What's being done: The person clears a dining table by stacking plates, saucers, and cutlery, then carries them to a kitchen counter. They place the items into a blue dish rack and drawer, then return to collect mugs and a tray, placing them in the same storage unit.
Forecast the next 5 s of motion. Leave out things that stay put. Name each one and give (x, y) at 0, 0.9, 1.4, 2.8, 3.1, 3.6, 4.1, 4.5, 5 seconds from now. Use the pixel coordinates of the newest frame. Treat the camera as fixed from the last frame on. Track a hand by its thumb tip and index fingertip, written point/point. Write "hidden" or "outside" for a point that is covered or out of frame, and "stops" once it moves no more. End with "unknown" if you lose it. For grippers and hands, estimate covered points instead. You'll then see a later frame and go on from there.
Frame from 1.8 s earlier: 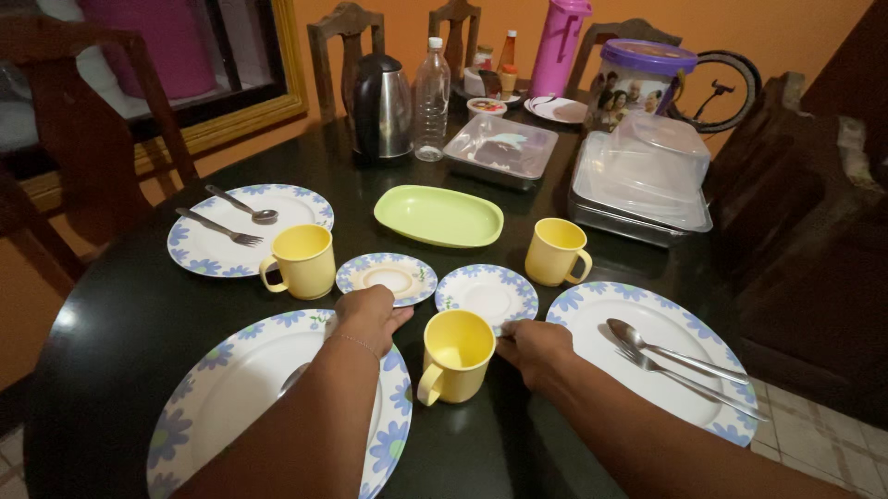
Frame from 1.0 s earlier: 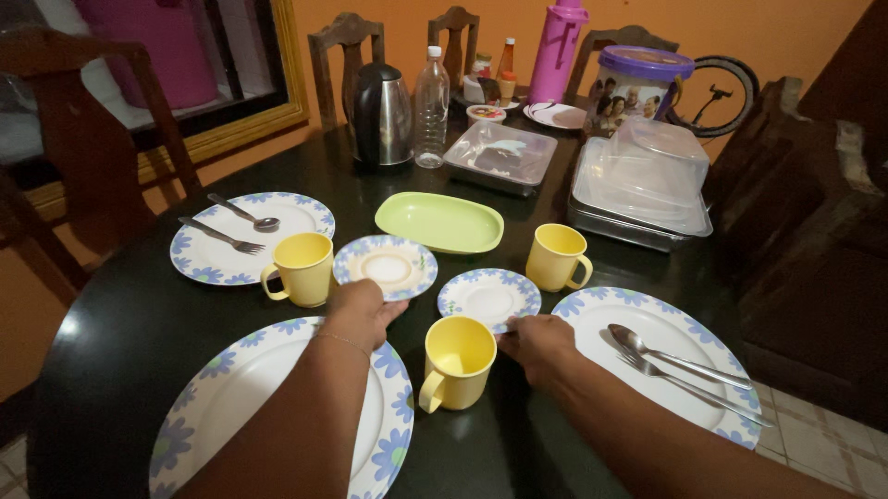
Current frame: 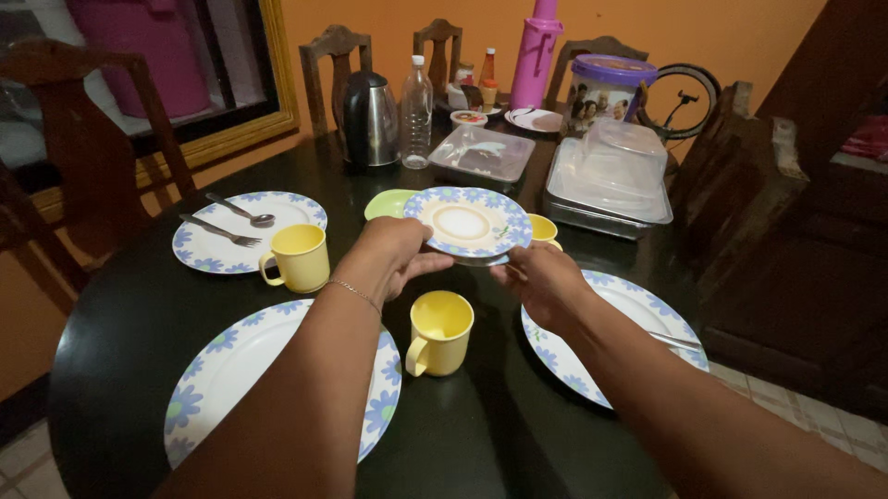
floral saucer with tan ring: (466, 222) (481, 231) (495, 241) (533, 376) (520, 418) (500, 443) (493, 436) stops
yellow mug: (440, 333) (440, 333) (440, 333) (440, 333) (440, 333) (440, 333) (440, 333) (440, 333) (445, 312)
yellow mug: (541, 231) (541, 231) (541, 231) (541, 231) (541, 231) (541, 231) (541, 231) (541, 231) (524, 240)
left hand: (429, 229)/(432, 226) (439, 247)/(443, 233) (454, 252)/(451, 238) (496, 389)/(466, 357) (483, 439)/(454, 413) (459, 465)/(440, 438) (444, 424)/(406, 396) (446, 366)/(399, 305) (450, 328)/(426, 273)
right hand: (511, 250)/(503, 244) (537, 261)/(532, 241) (544, 245)/(529, 250) (592, 385)/(579, 381) (576, 423)/(569, 422) (554, 452)/(562, 447) (558, 414)/(581, 397) (539, 283)/(553, 250) (526, 249)/(537, 239)

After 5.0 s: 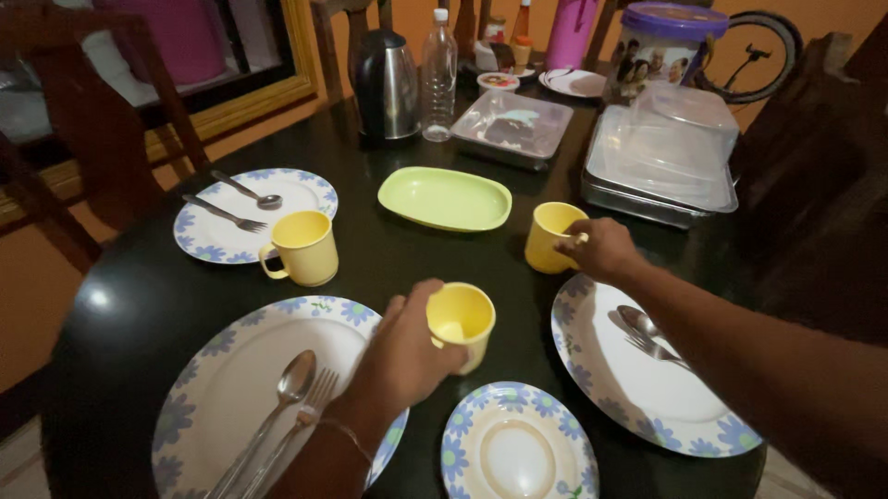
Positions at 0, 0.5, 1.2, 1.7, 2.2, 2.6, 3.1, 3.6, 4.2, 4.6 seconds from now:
yellow mug: (459, 326) (452, 303) stops
yellow mug: (554, 237) (482, 251) stops
yellow mug: (305, 248) (305, 248) (372, 257) (420, 257) stops
metal spoon and fork: (652, 337) (652, 337) (652, 337) (652, 337) (652, 337) (664, 372) (657, 384) (551, 466) (522, 424) (488, 362)
metal spoon and fork: (284, 421) (284, 421) (284, 421) (284, 421) (284, 421) (284, 421) (288, 400) (312, 396) (498, 388) (482, 353)
left hand: (463, 354)/(437, 284) (450, 304)/(411, 259) (373, 277)/(373, 261) (405, 270)/(420, 259) (398, 325)/(397, 319) (334, 358)/(306, 353) (306, 428)/(269, 441) (312, 428)/(304, 425) (498, 419)/(504, 407) (471, 405)/(479, 370)
right hand: (555, 247)/(568, 236) (504, 272)/(494, 260) (503, 278)/(492, 254) (502, 275)/(493, 248) (656, 374)/(671, 331) (663, 392)/(672, 377) (662, 391)/(652, 391) (551, 469)/(542, 482) (516, 442)/(501, 442) (483, 383)/(453, 389)

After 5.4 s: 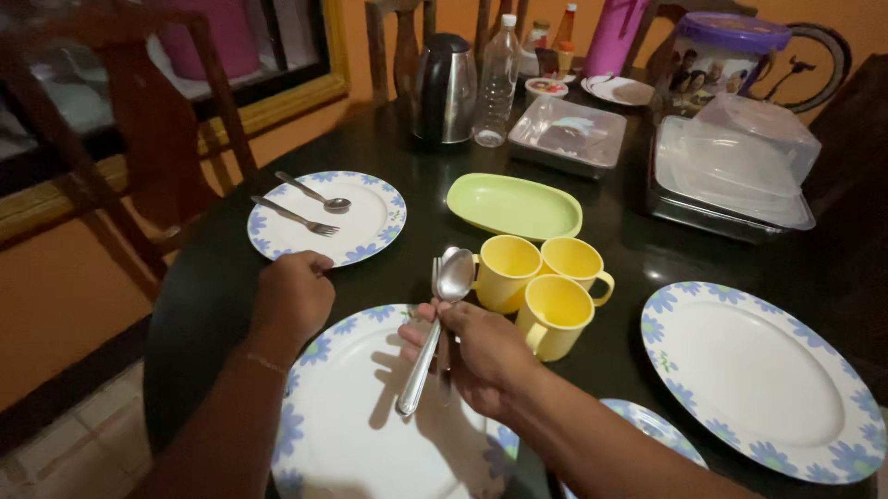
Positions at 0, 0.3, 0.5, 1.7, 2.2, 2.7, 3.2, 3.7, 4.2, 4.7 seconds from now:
blue floral dinner plate: (327, 218) (325, 215) (328, 213) (350, 240) stops
metal spoon and fork: (438, 316) (407, 271) (400, 256) (391, 244) (389, 239) (385, 234) (392, 249) (48, 459) hidden hidden
metal spoon and fork: (304, 207) (304, 207) (304, 207) (328, 257) (342, 249) (368, 201) (346, 205) hidden hidden hidden
left hand: (321, 279)/(327, 266) (321, 268)/(330, 243) (333, 271)/(348, 254) (337, 255)/(294, 248) (327, 270)/(320, 269) (368, 228)/(379, 232) (369, 269)/(374, 279) outside unknown
right hand: (447, 306)/(430, 307) (435, 288)/(416, 295) (434, 281)/(416, 288) (435, 277)/(422, 275) (426, 265)/(414, 261) (418, 241)/(402, 241) (366, 268)/(343, 258) outside unknown

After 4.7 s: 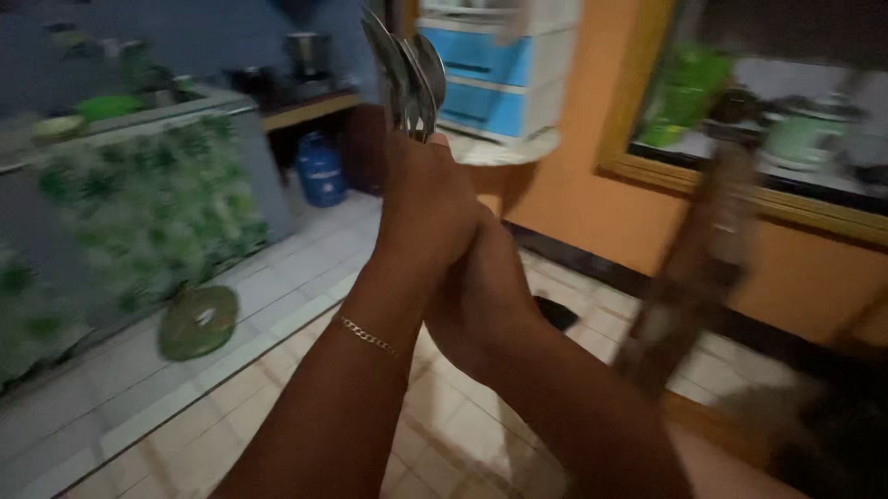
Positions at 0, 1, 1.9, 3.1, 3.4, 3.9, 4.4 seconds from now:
metal spoon and fork: (412, 97) (288, 41) (564, 83) hidden hidden hidden outside
left hand: (445, 159)/(439, 167) (308, 63)/(313, 78) (551, 104)/(545, 130) unknown
right hand: (458, 194)/(413, 203) (299, 90)/(301, 108) (510, 154)/(520, 154) unknown

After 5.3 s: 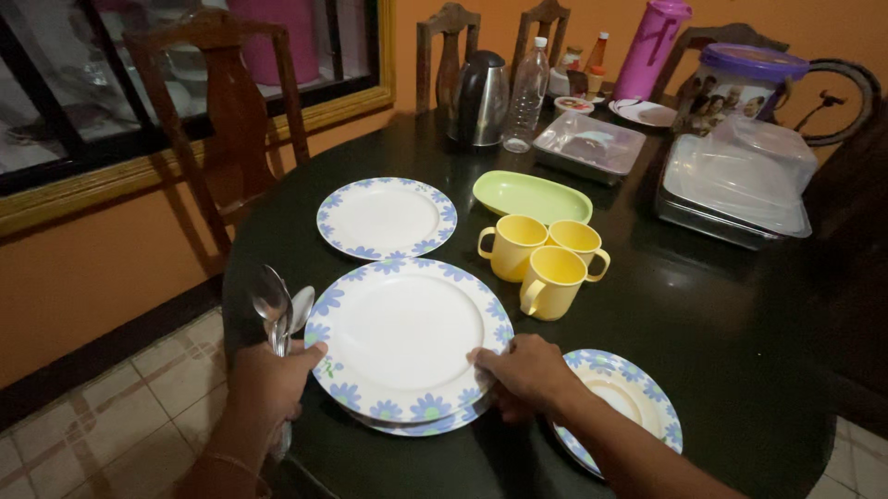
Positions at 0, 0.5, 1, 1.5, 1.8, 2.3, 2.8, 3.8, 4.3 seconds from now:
floral saucer with tan ring: (619, 408) (619, 408) (619, 408) (619, 408) (619, 408) (619, 408) (619, 408) (568, 354) (420, 320)
blue floral dinner plate: (387, 218) (387, 218) (387, 212) (352, 205) (319, 190) (398, 327) (415, 343) (406, 341) (406, 341)
metal spoon and fork: (280, 333) (279, 289) (314, 229) (273, 205) (208, 218) (275, 317) (299, 318) (292, 282) (392, 287)
left hand: (322, 346)/(308, 354) (313, 306)/(293, 334) (350, 241)/(336, 252) (299, 221)/(293, 217) (244, 222)/(242, 230) (304, 325)/(305, 327) (325, 341)/(319, 355) (305, 297)/(305, 317) (369, 310)/(366, 298)
right hand: (472, 355)/(496, 380) (473, 357)/(514, 383) (481, 352)/(516, 377) (475, 310)/(498, 329) (459, 259)/(457, 280) (475, 334)/(495, 352) (501, 346)/(532, 367) (605, 338)/(608, 353) (449, 311)/(473, 294)

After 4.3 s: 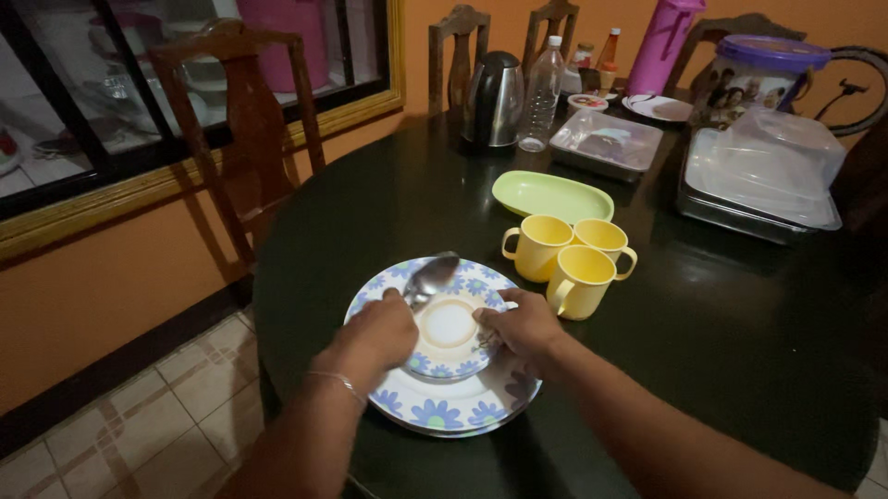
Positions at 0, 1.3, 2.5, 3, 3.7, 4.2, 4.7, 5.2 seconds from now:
floral saucer with tan ring: (448, 324) (454, 334) (403, 259) (336, 476) hidden hidden hidden hidden
blue floral dinner plate: (441, 353) (445, 352) (410, 299) outside hidden hidden hidden hidden
metal spoon and fork: (419, 291) (419, 337) (356, 278) outside hidden hidden hidden hidden
left hand: (399, 315)/(393, 303) (377, 273)/(354, 287) (256, 277)/(281, 283) outside unknown
right hand: (478, 315)/(500, 297) (530, 323)/(536, 328) (482, 229)/(474, 251) (454, 342)/(434, 381) unknown

